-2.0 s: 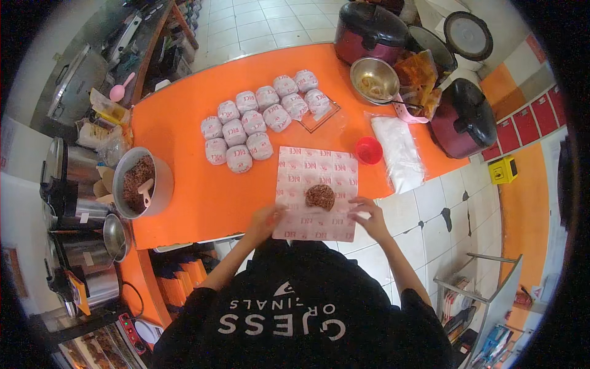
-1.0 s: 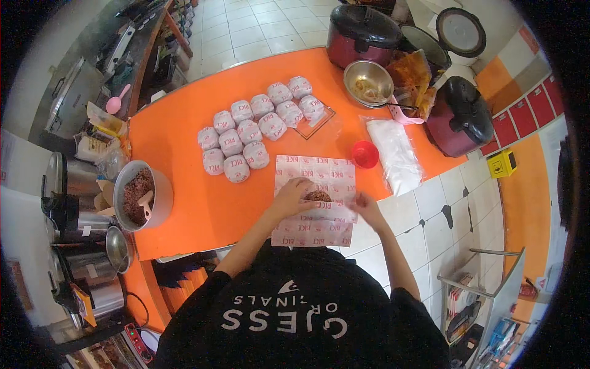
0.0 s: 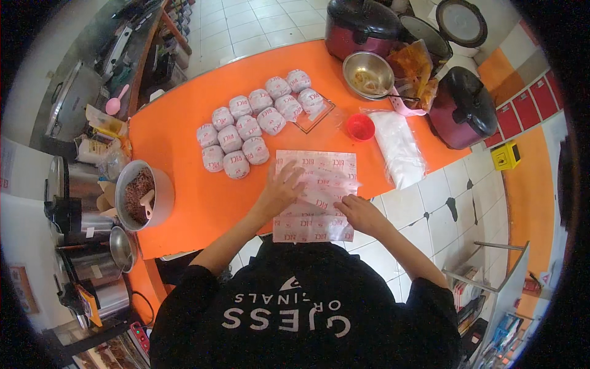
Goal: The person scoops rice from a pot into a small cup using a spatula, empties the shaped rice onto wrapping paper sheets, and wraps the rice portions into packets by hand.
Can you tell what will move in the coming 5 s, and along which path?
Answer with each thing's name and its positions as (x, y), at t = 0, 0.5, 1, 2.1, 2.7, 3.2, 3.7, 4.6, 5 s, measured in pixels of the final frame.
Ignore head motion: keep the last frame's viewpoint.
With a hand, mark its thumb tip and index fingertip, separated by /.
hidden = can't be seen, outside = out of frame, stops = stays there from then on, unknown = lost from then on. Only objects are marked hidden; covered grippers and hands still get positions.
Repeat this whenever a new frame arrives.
rice portion with printed paper wrapper: (319, 191) (317, 199) (321, 199) (318, 201) (318, 198) (319, 194) (318, 195) (339, 181) (327, 177)
left hand: (299, 192)/(304, 182) (295, 214)/(300, 208) (321, 213)/(323, 186) (299, 212)/(303, 207) (298, 208)/(302, 199) (312, 183)/(312, 174) (305, 191)/(312, 181) (320, 190)/(328, 171) (309, 207)/(308, 184)
right hand: (349, 214)/(338, 204) (345, 213)/(334, 205) (354, 203)/(347, 192) (342, 218)/(334, 208) (340, 204)/(336, 197) (333, 187)/(334, 182) (327, 202)/(337, 191) (353, 163)/(333, 162) (327, 164)/(336, 164)

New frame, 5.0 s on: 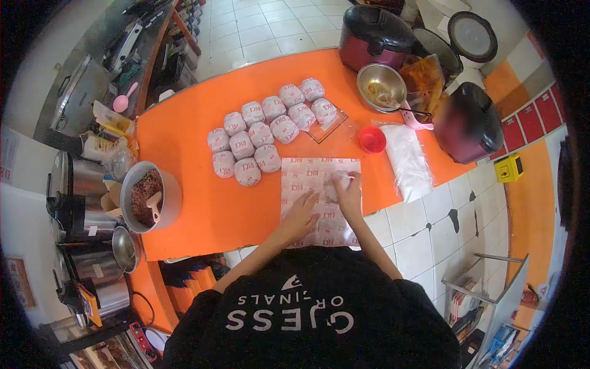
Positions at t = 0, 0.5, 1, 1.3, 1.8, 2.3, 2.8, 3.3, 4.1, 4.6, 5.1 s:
small red plastic cup: (372, 139) (372, 139) (372, 139) (372, 139) (263, 138) (97, 209) (115, 202) (118, 202) (126, 197) (115, 194) (112, 197)
pale pink rice spatula: (154, 203) (154, 203) (154, 203) (154, 203) (154, 203) (155, 198) (160, 193) (153, 206) (134, 191) (155, 180) (156, 200)
rice portion with printed paper wrapper: (338, 187) (336, 184) (294, 148) (298, 150) hidden hidden hidden hidden hidden hidden hidden
left hand: (320, 216)/(320, 193) (313, 228)/(315, 199) (317, 228)/(315, 200) (319, 226)/(318, 199) (196, 204)/(187, 185) (114, 208)/(101, 204) (133, 205)/(119, 205) (133, 207)/(122, 205) (145, 206)/(128, 188) (136, 197)/(113, 192) (132, 198)/(111, 198)
right hand: (339, 174)/(348, 174) (326, 185)/(334, 169) (287, 155)/(302, 131) (296, 147)/(311, 128) (279, 161)/(277, 149) (162, 199)/(167, 195) (164, 191)/(166, 187) (153, 205)/(162, 201) (140, 195)/(145, 192) (154, 176)/(163, 175) (156, 201)/(165, 199)

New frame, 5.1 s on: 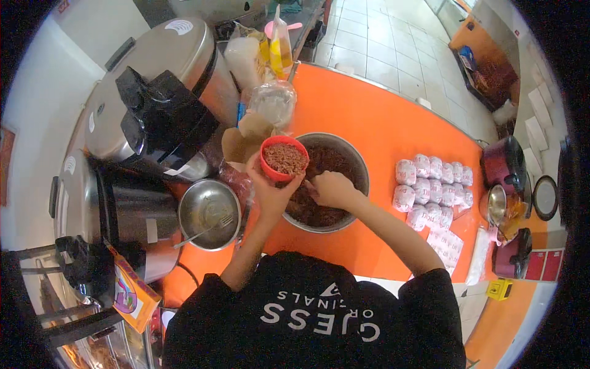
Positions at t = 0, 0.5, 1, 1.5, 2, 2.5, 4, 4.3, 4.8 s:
small red plastic cup: (283, 159) (280, 159) (310, 181) (318, 182) (300, 178) (303, 183) (308, 179) (311, 182) (317, 180)
pale pink rice spatula: (310, 187) (304, 190) (332, 166) (328, 185) (340, 178) (314, 186) (313, 185) (314, 183) (332, 175)
left hand: (301, 174)/(259, 150) (298, 173)/(260, 145) (312, 200)/(306, 163) (319, 200)/(319, 161) (303, 201)/(301, 153) (307, 211)/(305, 158) (318, 203)/(306, 153) (316, 205)/(311, 155) (320, 207)/(308, 155)
right hand: (312, 189)/(321, 191) (311, 191)/(316, 192) (334, 189)/(345, 186) (334, 215)/(344, 203) (355, 201)/(358, 200) (335, 208)/(337, 212) (328, 210)/(333, 213) (323, 208)/(334, 211) (343, 202)/(343, 208)

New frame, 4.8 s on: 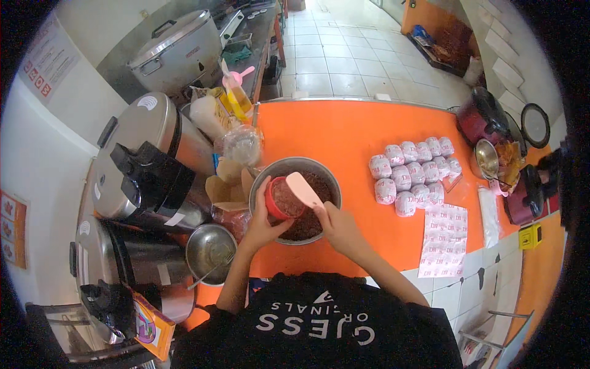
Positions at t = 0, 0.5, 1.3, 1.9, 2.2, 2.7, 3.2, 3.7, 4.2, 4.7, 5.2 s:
small red plastic cup: (285, 197) (291, 199) (295, 225) (517, 242) (514, 233) (515, 232) (509, 214) (540, 219) stops
pale pink rice spatula: (304, 191) (319, 184) (321, 201) (322, 212) stops
stack of printed wrapping sheets: (443, 240) (443, 240) (443, 240) (443, 240) (443, 240) (443, 240) (443, 240) (459, 236) (468, 248) (483, 245) (483, 245)
left hand: (298, 221)/(274, 179) (302, 219)/(275, 177) (306, 246)/(239, 200) (423, 256)/(429, 234) (429, 253)/(432, 233) (428, 254)/(432, 233) (426, 266)/(430, 260) (437, 255)/(438, 248) (421, 265)/(422, 259) (427, 236)/(424, 229) (443, 245)/(438, 228)
right hand: (314, 209)/(321, 216) (327, 207)/(327, 216) (305, 221)/(302, 202) (455, 241)/(437, 237) (459, 232)/(459, 222) (443, 239)/(452, 218) (471, 217)/(483, 209) (455, 262)/(459, 252) (461, 266)/(461, 262) (462, 246)/(459, 247) (461, 241)/(462, 234)

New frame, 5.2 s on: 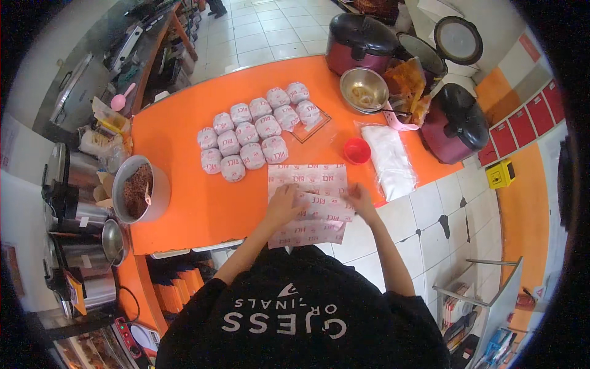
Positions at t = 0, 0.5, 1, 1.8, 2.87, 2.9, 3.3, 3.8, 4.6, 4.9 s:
rice portion with printed paper wrapper: (312, 200) (310, 200) (311, 202) (310, 206) (308, 206) (308, 205) (315, 196) (324, 179) (310, 187) (304, 184)
left hand: (307, 205)/(298, 186) (306, 198)/(297, 173) (295, 200)/(306, 191) (286, 209)/(293, 205) (293, 197)/(295, 192) (292, 198)/(294, 193) (304, 197)/(308, 187) (304, 185)/(307, 178) (289, 205)/(286, 185) (280, 208)/(276, 189)
right hand: (342, 196)/(347, 187) (331, 181)/(324, 174) (335, 212)/(323, 200) (337, 214)/(330, 208) (322, 201)/(323, 199) (323, 203)/(324, 201) (319, 196)/(327, 189) (326, 174)/(316, 169) (307, 176)/(313, 177) (301, 188)/(306, 171)

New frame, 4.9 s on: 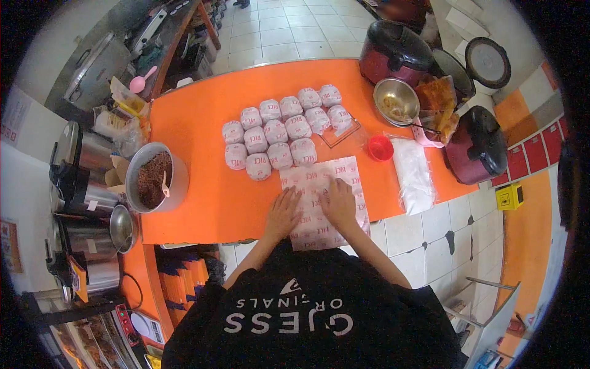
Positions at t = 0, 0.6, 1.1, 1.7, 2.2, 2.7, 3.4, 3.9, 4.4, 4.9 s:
small red plastic cup: (379, 149) (379, 149) (371, 146) (130, 173) (121, 169) (122, 171) (112, 172) (133, 177) (125, 179) (120, 170)
pale pink rice spatula: (165, 185) (165, 185) (165, 185) (165, 185) (164, 183) (165, 186) (155, 194) (147, 169) (138, 173) (156, 190)
rice portion with printed paper wrapper: (330, 191) (326, 140) (319, 143) stops
left hand: (301, 212)/(299, 192) (303, 211)/(300, 191) (289, 217)/(287, 197) (141, 184)/(141, 166) (137, 177)/(120, 163) (141, 177)/(119, 166) (129, 181)/(111, 168) (150, 192)/(133, 164) (140, 192)/(128, 167) (138, 177)/(117, 166)
right hand: (326, 194)/(333, 178) (321, 145)/(333, 127) (358, 146)/(370, 136) (169, 177)/(163, 169) (168, 187)/(170, 181) (168, 188)/(173, 187) (157, 188)/(171, 190) (152, 182)/(158, 179) (146, 181)/(150, 175) (159, 193)/(166, 193)

